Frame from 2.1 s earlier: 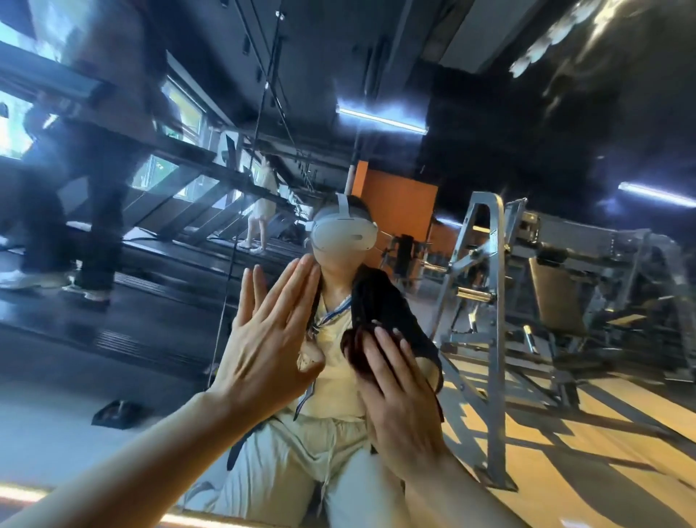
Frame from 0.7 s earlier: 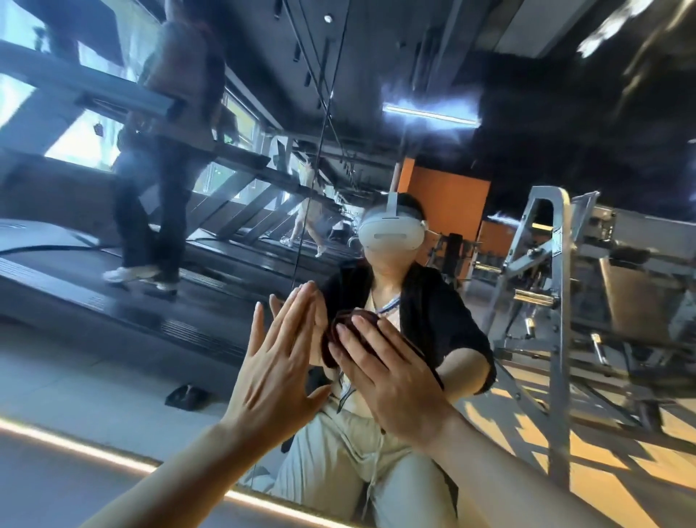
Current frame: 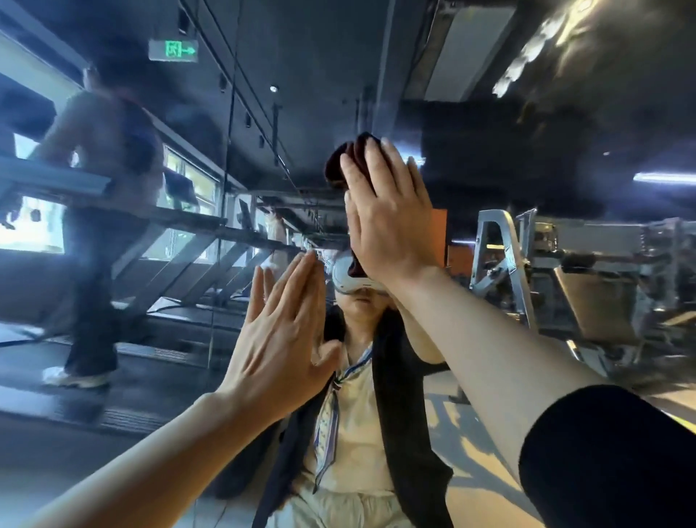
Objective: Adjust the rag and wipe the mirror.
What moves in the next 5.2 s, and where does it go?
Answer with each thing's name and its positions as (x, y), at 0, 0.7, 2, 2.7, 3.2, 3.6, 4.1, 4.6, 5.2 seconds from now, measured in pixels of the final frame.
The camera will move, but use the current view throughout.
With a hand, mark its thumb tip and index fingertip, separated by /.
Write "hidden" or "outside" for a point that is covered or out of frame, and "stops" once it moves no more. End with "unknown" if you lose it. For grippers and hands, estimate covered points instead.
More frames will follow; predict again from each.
dark maroon rag: (357, 172) (619, 272) outside outside (381, 430) (331, 445) outside outside (340, 347)
left hand: (338, 342)/(318, 260) (410, 431)/(399, 333) outside outside outside outside outside outside outside/(309, 466)
right hand: (357, 189)/(353, 155) (613, 274)/(627, 249) outside outside (378, 462)/(369, 426) (340, 469)/(316, 440) outside outside (343, 379)/(328, 342)

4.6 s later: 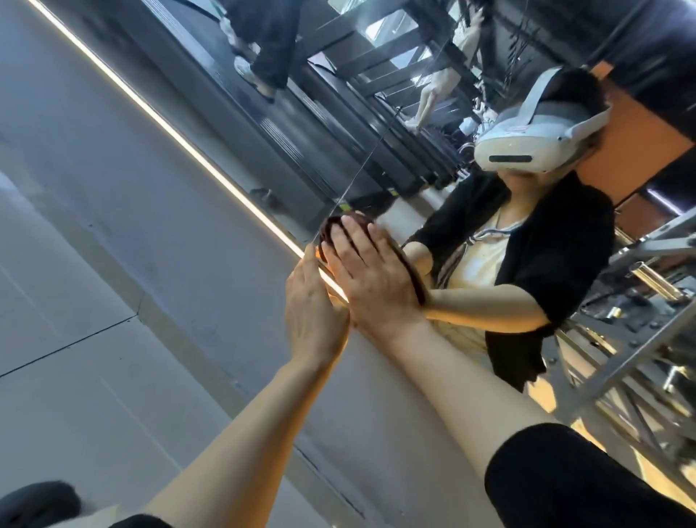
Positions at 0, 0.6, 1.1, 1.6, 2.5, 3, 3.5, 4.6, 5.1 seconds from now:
dark maroon rag: (353, 240) (638, 81) outside outside hidden hidden hidden outside outside
left hand: (324, 294)/(307, 240) (463, 268)/(478, 196) outside outside outside unknown
right hand: (350, 262)/(336, 231) (605, 124)/(623, 69) outside outside unknown

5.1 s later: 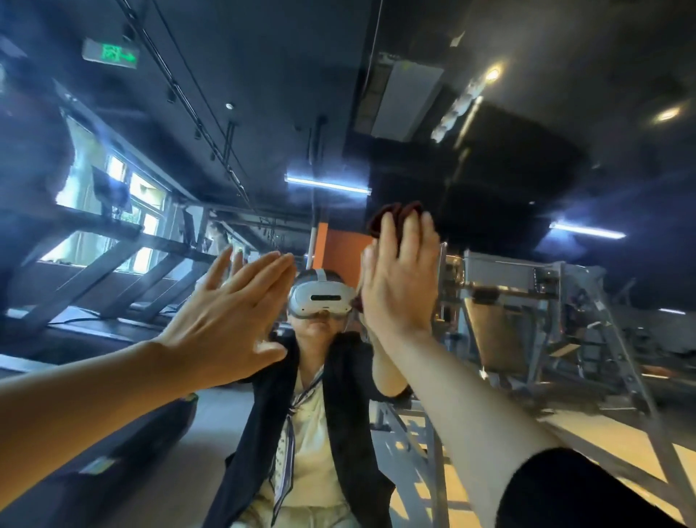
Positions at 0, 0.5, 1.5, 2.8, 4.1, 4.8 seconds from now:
dark maroon rag: (396, 229) (296, 254) (450, 331) (334, 299) (432, 445) (330, 294)
left hand: (284, 349)/(285, 270) (267, 424)/(284, 325) (405, 462)/(381, 364) (360, 327)/(354, 295) (441, 482)/(477, 440) (354, 302)/(336, 264)
right hand: (375, 238)/(393, 215) (295, 280)/(290, 245) (453, 345)/(449, 310) (457, 345)/(475, 301) (496, 402)/(499, 350) (525, 329)/(524, 281)

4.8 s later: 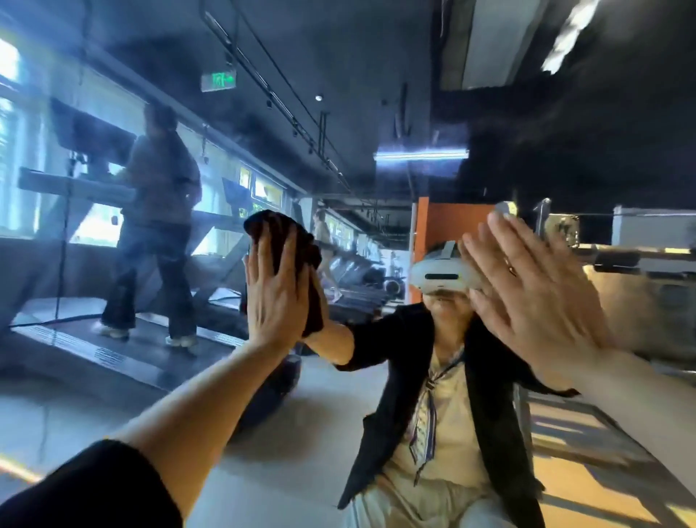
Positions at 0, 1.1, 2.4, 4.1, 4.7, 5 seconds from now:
dark maroon rag: (281, 256) (394, 171) (437, 454) outside (356, 451) (333, 344)
left hand: (300, 262)/(291, 229) (422, 182)/(415, 152) (453, 499)/(467, 452) outside/(328, 515) (380, 483)/(378, 440) (368, 359)/(354, 322)
right hand: (474, 281)/(477, 227) (531, 303)/(536, 252) (507, 391)/(544, 343) outside/(414, 481) (430, 505)/(423, 451) (476, 385)/(500, 335)

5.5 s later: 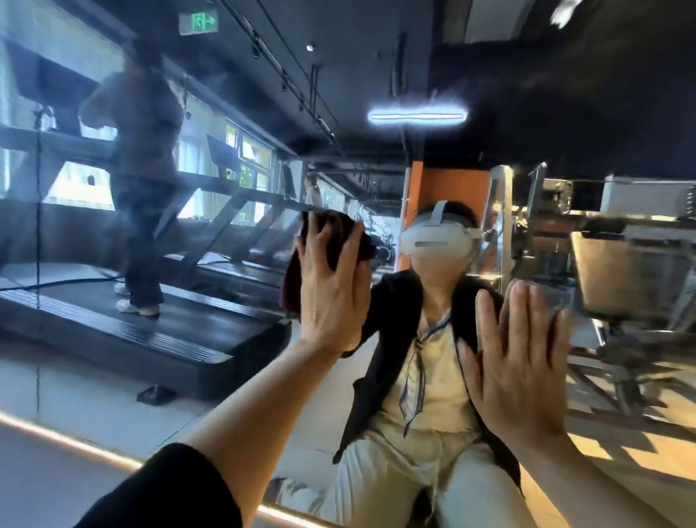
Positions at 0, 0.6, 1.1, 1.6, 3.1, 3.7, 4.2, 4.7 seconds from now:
dark maroon rag: (326, 250) (560, 147) (590, 62) (367, 103) outside outside (662, 188) (553, 202)
left hand: (361, 256)/(358, 225) (599, 161)/(606, 127) (636, 65)/(643, 14) (385, 91)/(370, 56) outside outside (665, 193)/(688, 133) (569, 197)/(552, 150)
right hand: (466, 336)/(492, 288) (567, 218)/(618, 166) (622, 189)/(679, 138) (673, 141)/outside outside outside outside outside

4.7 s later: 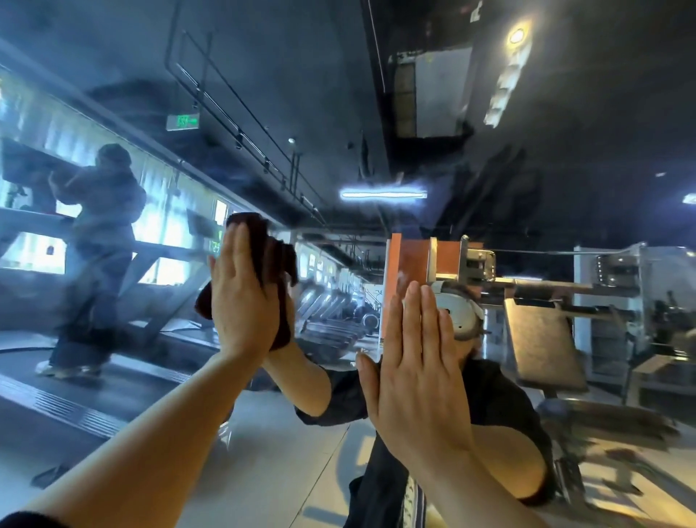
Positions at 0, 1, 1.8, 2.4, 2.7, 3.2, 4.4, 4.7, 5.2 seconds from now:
dark maroon rag: (252, 267) (279, 401) (254, 474) (187, 408) outside (178, 351) outside (268, 396) outside
left hand: (266, 263)/(243, 226) (298, 413)/(280, 365) (286, 483)/(269, 431) (198, 413)/(177, 369) outside/(158, 519) (188, 346)/(167, 313) outside (287, 403)/(263, 349) outside
right hand: (365, 347)/(407, 291) (353, 354)/(404, 293) (328, 447)/(362, 380) (279, 422)/(295, 360) (278, 431)/(296, 368) (270, 452)/(293, 388) (281, 520)/(290, 447) (353, 486)/(366, 416) (377, 512)/(389, 443)

